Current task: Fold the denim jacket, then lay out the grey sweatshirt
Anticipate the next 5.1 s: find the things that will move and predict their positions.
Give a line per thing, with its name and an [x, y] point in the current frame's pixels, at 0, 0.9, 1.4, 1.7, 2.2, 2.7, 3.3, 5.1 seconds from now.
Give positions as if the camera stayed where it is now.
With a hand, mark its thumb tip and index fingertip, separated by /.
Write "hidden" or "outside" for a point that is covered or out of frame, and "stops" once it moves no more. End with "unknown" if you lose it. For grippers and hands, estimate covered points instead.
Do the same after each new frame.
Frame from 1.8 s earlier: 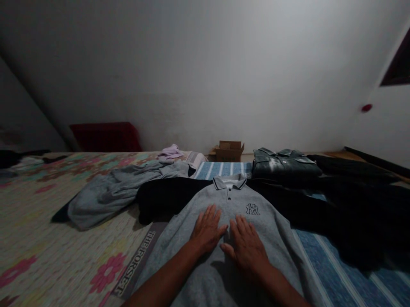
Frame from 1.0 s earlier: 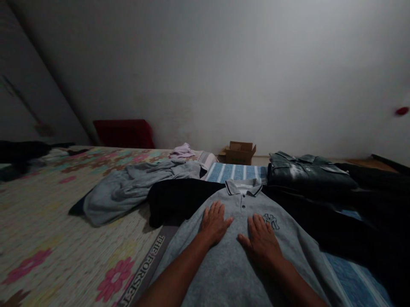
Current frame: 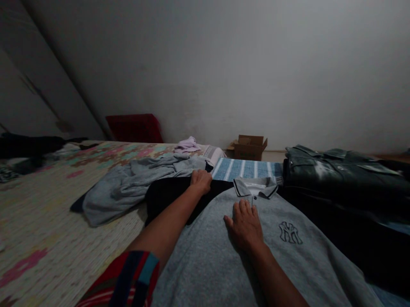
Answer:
grey collared sweatshirt with black sleeves: [243, 246] [245, 251] [245, 252] [245, 253] [245, 250] [247, 257] [247, 275] [258, 275]
left hand: [208, 186]/[210, 181] [202, 205]/[208, 207] [189, 224]/[180, 234] [192, 219]/[183, 231] [188, 225]/[182, 233] [167, 275]/[170, 268] outside unknown
right hand: [227, 216]/[235, 204] [227, 217]/[234, 205] [227, 217]/[234, 205] [228, 217]/[234, 205] [228, 217]/[234, 204] [218, 228]/[220, 214] [182, 298]/[195, 245] outside

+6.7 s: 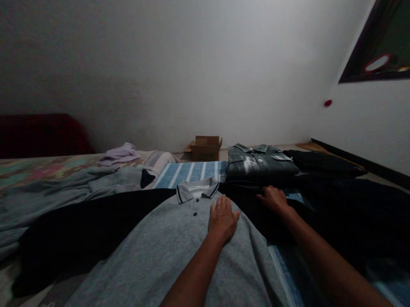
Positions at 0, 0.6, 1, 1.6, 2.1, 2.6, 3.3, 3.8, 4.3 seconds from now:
grey collared sweatshirt with black sleeves: [191, 247] [193, 254] [193, 255] [190, 282] [191, 291] outside [186, 304] outside outside
left hand: [238, 211]/[229, 200] [243, 211]/[233, 198] [243, 211]/[233, 197] [239, 259]/[235, 236] [240, 295]/[232, 256] outside/[250, 305] outside outside unknown
right hand: [259, 195]/[263, 196] [264, 193]/[262, 191] [246, 229]/[244, 212] [249, 284]/[247, 245] outside/[258, 278] outside outside unknown

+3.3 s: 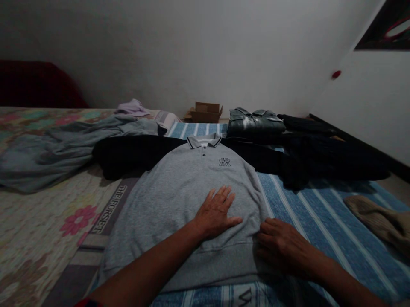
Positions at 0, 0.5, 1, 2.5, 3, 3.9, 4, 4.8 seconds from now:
right hand: [259, 249]/[264, 253] [258, 260]/[255, 266] [258, 267]/[247, 266] [255, 259]/[252, 255] [258, 255]/[254, 251] [244, 267]/[245, 268] [244, 266]/[245, 270] [248, 246]/[249, 241]

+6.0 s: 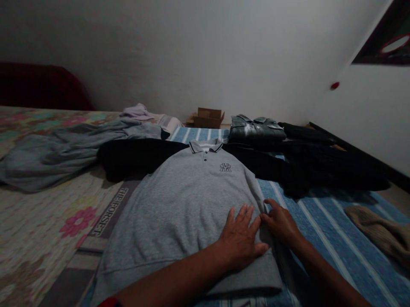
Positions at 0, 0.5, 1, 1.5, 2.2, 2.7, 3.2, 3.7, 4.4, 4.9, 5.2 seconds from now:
left hand: [272, 247]/[263, 218] [271, 247]/[259, 218] [221, 235]/[219, 213] [220, 240]/[216, 217] outside/[182, 259] outside/[178, 287] unknown
right hand: [265, 213]/[264, 201] [263, 222]/[259, 213] [224, 228]/[222, 208] [222, 233]/[226, 207] [197, 243]/[203, 211] [197, 247]/[203, 212] unknown

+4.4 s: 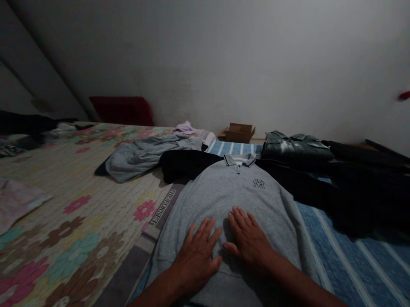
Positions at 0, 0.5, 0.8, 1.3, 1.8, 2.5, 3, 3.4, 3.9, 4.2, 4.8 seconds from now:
left hand: [214, 259]/[222, 231] [212, 260]/[219, 239] [207, 260]/[215, 242] [205, 268]/[218, 261] outside/[223, 271] [202, 301]/[214, 290] [201, 299]/[209, 298] [198, 299]/[207, 303] outside/[205, 304] [206, 299]/[210, 286] [214, 240]/[219, 222]
right hand: [224, 246]/[228, 218] [219, 255]/[223, 222] [219, 253]/[223, 222] [220, 252]/[223, 223] [220, 251]/[223, 223] [219, 254]/[223, 223] [219, 254]/[223, 223] [222, 258]/[223, 224] [221, 262]/[223, 224] [219, 259]/[223, 223] unknown

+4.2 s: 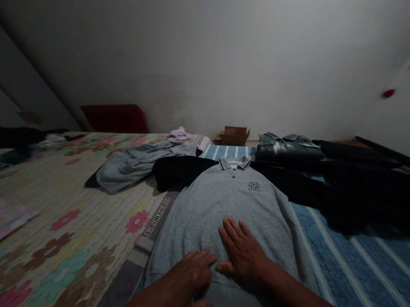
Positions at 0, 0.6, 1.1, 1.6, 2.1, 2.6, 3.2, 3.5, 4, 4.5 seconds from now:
left hand: outside/[207, 299] [210, 249]/[215, 229] [231, 212]/[233, 199] [240, 203]/[234, 190] [238, 192]/[230, 181] [241, 203]/[233, 189] [238, 242]/[229, 215] [242, 259]/[235, 226] [238, 260]/[233, 226] [237, 258]/[232, 224]

